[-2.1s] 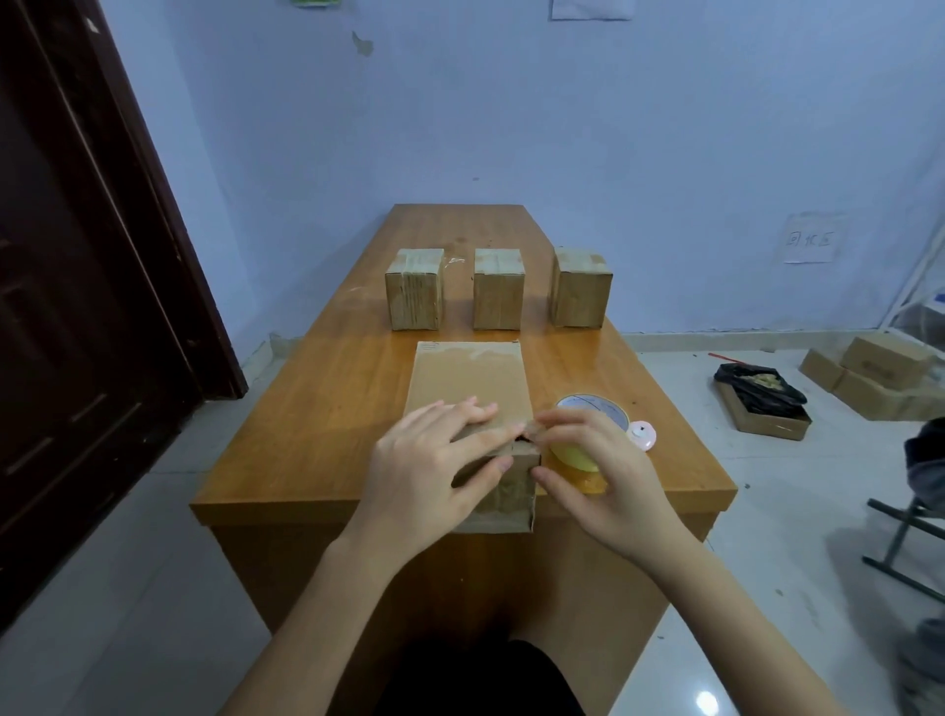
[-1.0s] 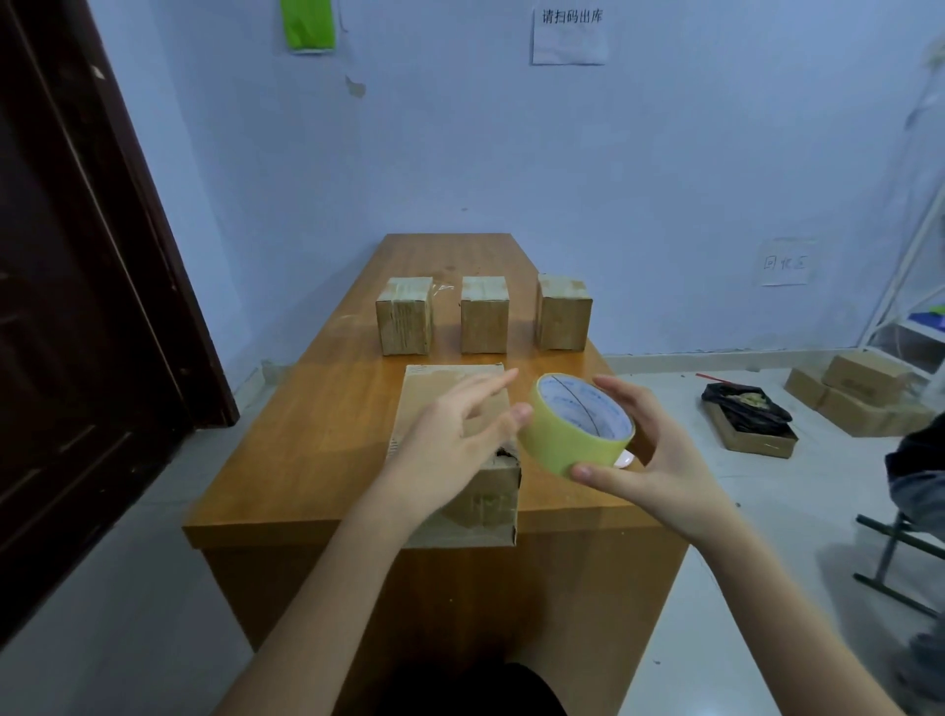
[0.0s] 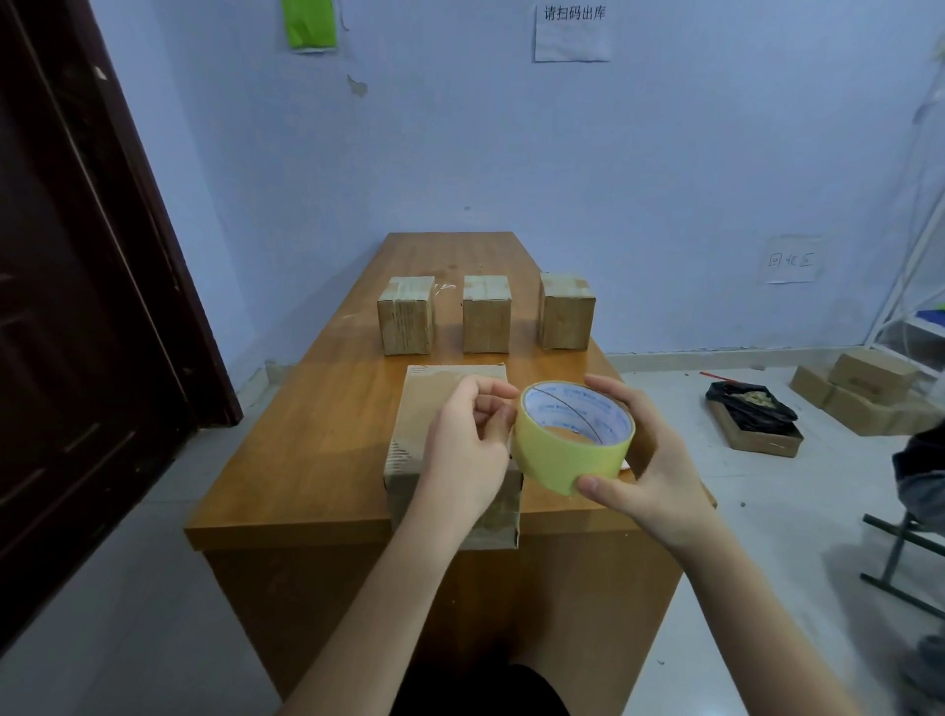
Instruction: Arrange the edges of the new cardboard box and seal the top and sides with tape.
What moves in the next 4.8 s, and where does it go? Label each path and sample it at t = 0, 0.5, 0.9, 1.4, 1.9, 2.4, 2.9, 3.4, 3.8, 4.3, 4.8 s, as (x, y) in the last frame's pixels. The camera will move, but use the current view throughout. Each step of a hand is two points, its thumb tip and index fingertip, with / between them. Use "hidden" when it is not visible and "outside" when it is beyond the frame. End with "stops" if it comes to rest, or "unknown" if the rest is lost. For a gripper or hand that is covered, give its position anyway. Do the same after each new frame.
yellow tape roll: (574, 437) (586, 423) (582, 420) (566, 393) (574, 411) (578, 436) (573, 446) (568, 461) (572, 445) (575, 456) (560, 460)
left hand: (512, 402)/(520, 393) (520, 383)/(528, 377) (513, 372)/(523, 378) (467, 370)/(478, 396) (420, 364)/(415, 373) (442, 401)/(428, 404) (444, 409)/(432, 411) (438, 421)/(402, 411) (426, 415)/(425, 414) (427, 419)/(443, 415) (534, 469)/(516, 404)
right hand: (569, 478)/(583, 380) (583, 458)/(592, 373) (579, 417)/(592, 377) (602, 354)/(605, 375) (561, 368)/(581, 388) (557, 389)/(562, 407) (546, 402)/(557, 417) (540, 418)/(555, 431) (548, 404)/(569, 418) (547, 413)/(573, 432) (526, 417)/(537, 435)

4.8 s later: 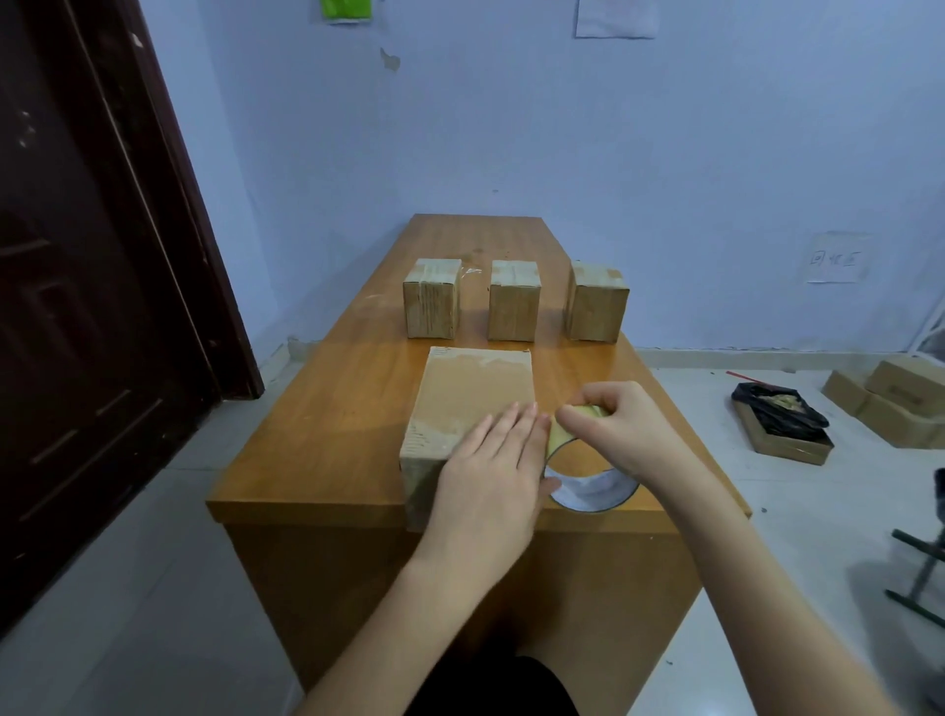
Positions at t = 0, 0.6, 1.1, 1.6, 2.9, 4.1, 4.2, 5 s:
large cardboard box: (474, 437) (471, 436) (465, 424) (481, 412) (478, 427) stops
yellow tape roll: (592, 459) (587, 461) (580, 440) (580, 391) (531, 377) (594, 409) stops
left hand: (564, 466)/(548, 397) (523, 459)/(508, 388) (536, 465)/(535, 391) (538, 440)/(513, 371) (483, 456)/(461, 406) (501, 453)/(464, 407) (520, 439)/(470, 405) (495, 434)/(479, 354)
right hand: (557, 411)/(567, 431) (558, 409)/(574, 435) (573, 392)/(573, 376) (545, 405)/(559, 392) (543, 400)/(544, 370) (579, 429)/(588, 408) (579, 432)/(591, 421) (571, 438)/(578, 428)

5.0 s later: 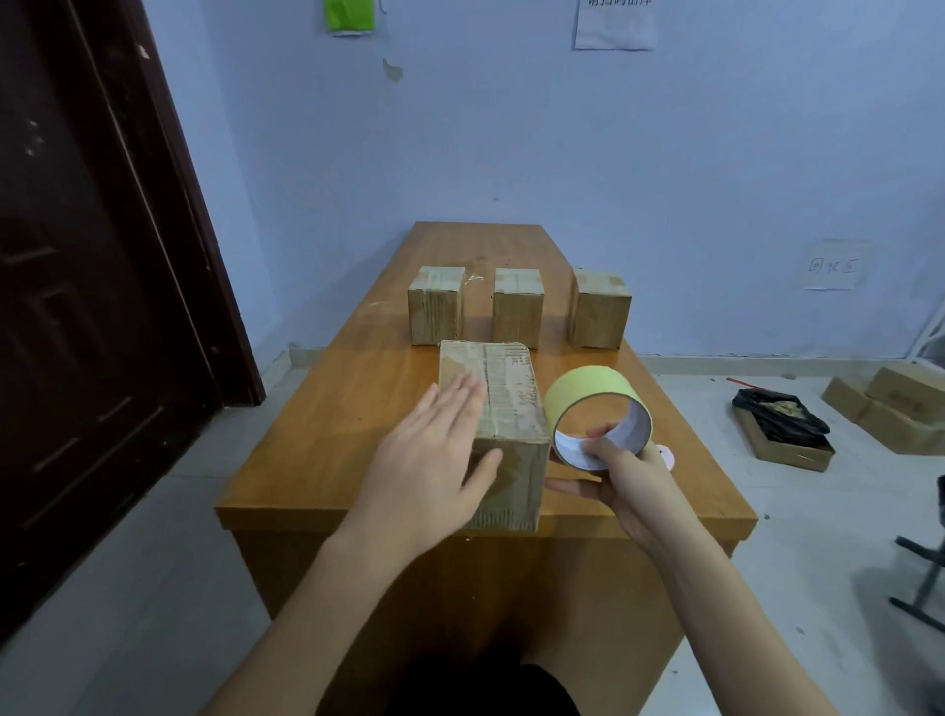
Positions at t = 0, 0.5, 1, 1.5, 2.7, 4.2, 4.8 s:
yellow tape roll: (598, 419) (596, 420) (594, 425) (597, 393) (494, 393) (545, 397) (560, 396)
left hand: (504, 440)/(488, 361) (541, 447)/(514, 357) (531, 490)/(533, 421) (538, 446)/(528, 392) (482, 457)/(452, 405) (484, 473)/(445, 412) (482, 472)/(454, 418)
right hand: (577, 444)/(584, 434) (575, 444)/(582, 435) (561, 443)/(571, 441) (559, 410)/(539, 420) (497, 409)/(531, 390) (557, 393)/(553, 385) (558, 407)/(569, 397)

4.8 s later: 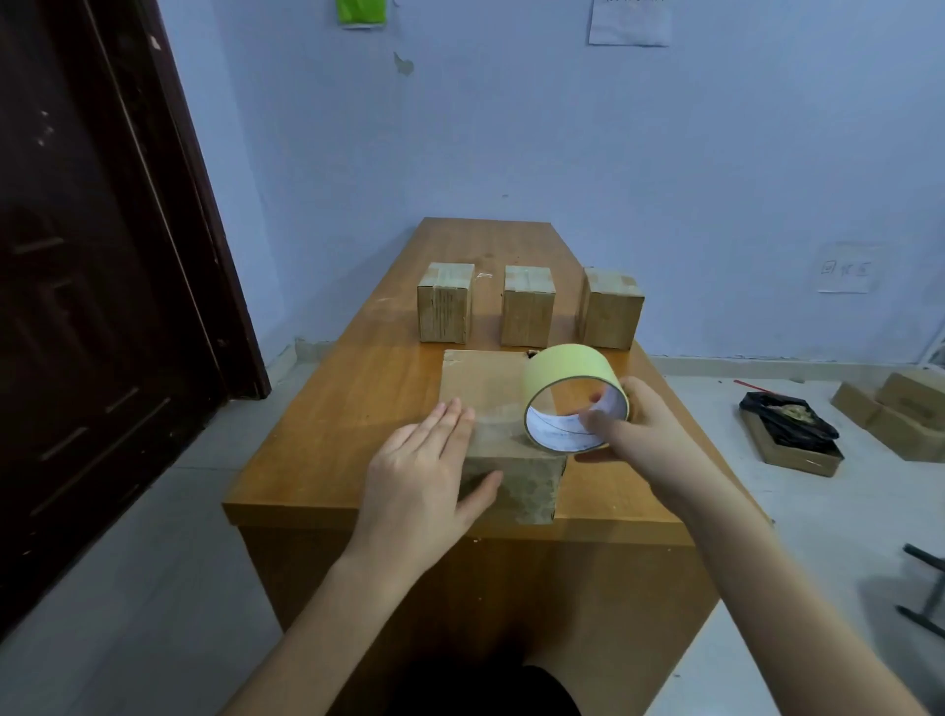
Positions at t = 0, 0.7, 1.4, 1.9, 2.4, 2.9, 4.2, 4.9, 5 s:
yellow tape roll: (574, 399) (604, 410) (611, 430) (613, 443) (608, 441) (613, 423) (513, 375) (529, 377) (529, 380)
left hand: (494, 474)/(465, 418) (509, 457)/(470, 426) (555, 465)/(531, 383) (571, 459)/(568, 391) (502, 475)/(469, 407) (561, 464)/(552, 400) (485, 446)/(459, 388) (500, 460)/(468, 398) (499, 461)/(468, 405)
right hand: (572, 409)/(584, 399) (583, 422)/(590, 419) (593, 448)/(594, 446) (581, 465)/(585, 460) (578, 461)/(580, 459) (574, 439)/(578, 431) (520, 387)/(526, 378) (533, 386)/(535, 388) (544, 383)/(541, 384)

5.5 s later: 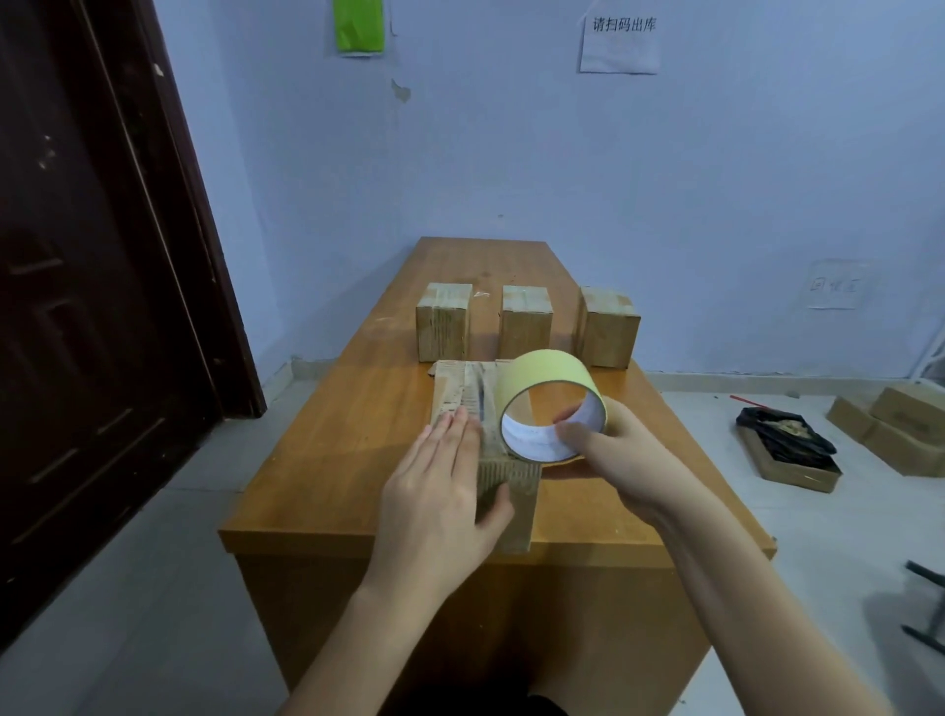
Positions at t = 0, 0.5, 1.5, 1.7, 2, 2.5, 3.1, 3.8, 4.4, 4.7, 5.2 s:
large cardboard box: (484, 450) (484, 451) (479, 449) (480, 449) (477, 450) (501, 431) (507, 448) (476, 455) stops
yellow tape roll: (549, 406) (571, 410) (584, 455) (583, 455) (579, 452) (589, 406) (545, 411) (509, 412) (541, 410) (540, 413) (558, 416)
left hand: (499, 494)/(468, 431) (500, 502)/(468, 431) (523, 505)/(525, 434) (467, 501)/(451, 434) (543, 481)/(519, 385) (543, 461)/(517, 411) (480, 464)/(458, 397) (469, 487)/(433, 435) (487, 492)/(441, 436) (489, 495)/(441, 434) (491, 500)/(444, 431)
right hand: (549, 422)/(549, 419) (547, 422)/(552, 427) (547, 461)/(540, 483) (547, 459)/(539, 483) (547, 458)/(540, 467) (552, 420)/(544, 425) (546, 420)/(553, 416) (520, 415)/(526, 400) (548, 419)/(549, 405) (533, 432)/(538, 423) (549, 433)/(552, 427)

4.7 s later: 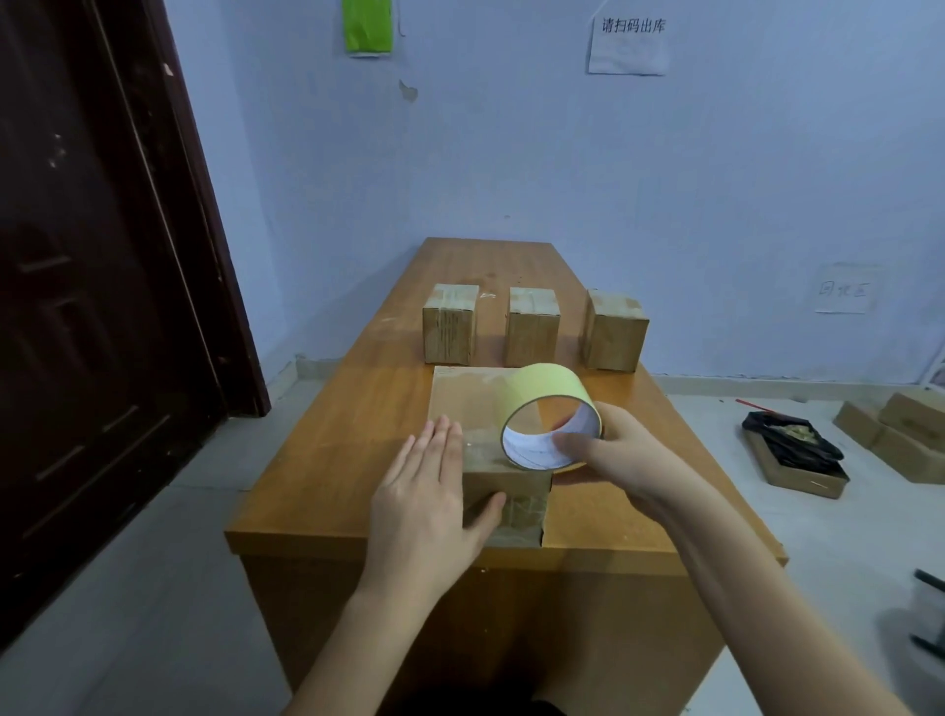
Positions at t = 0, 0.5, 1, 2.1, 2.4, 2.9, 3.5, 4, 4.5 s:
yellow tape roll: (549, 418) (568, 421) (595, 430) (594, 474) (593, 478) (596, 499) (589, 501) stops
small round pink cutter: (683, 491) (683, 491) (683, 491) (683, 491) (683, 491) (683, 491) (683, 491) (684, 486) (676, 468)
left hand: (498, 500)/(449, 437) (499, 505)/(452, 434) (495, 507)/(454, 436) (564, 477)/(547, 401) (546, 485)/(549, 407) (558, 486)/(548, 402) (565, 489)/(573, 421) (564, 484)/(555, 438) (556, 500)/(552, 442)
right hand: (542, 437)/(546, 427) (558, 437)/(561, 431) (599, 448)/(592, 434) (614, 446)/(626, 405) (589, 432)/(569, 428) (589, 453)/(579, 459) (561, 468)/(583, 456) (659, 462)/(702, 476) (669, 475)/(685, 467)

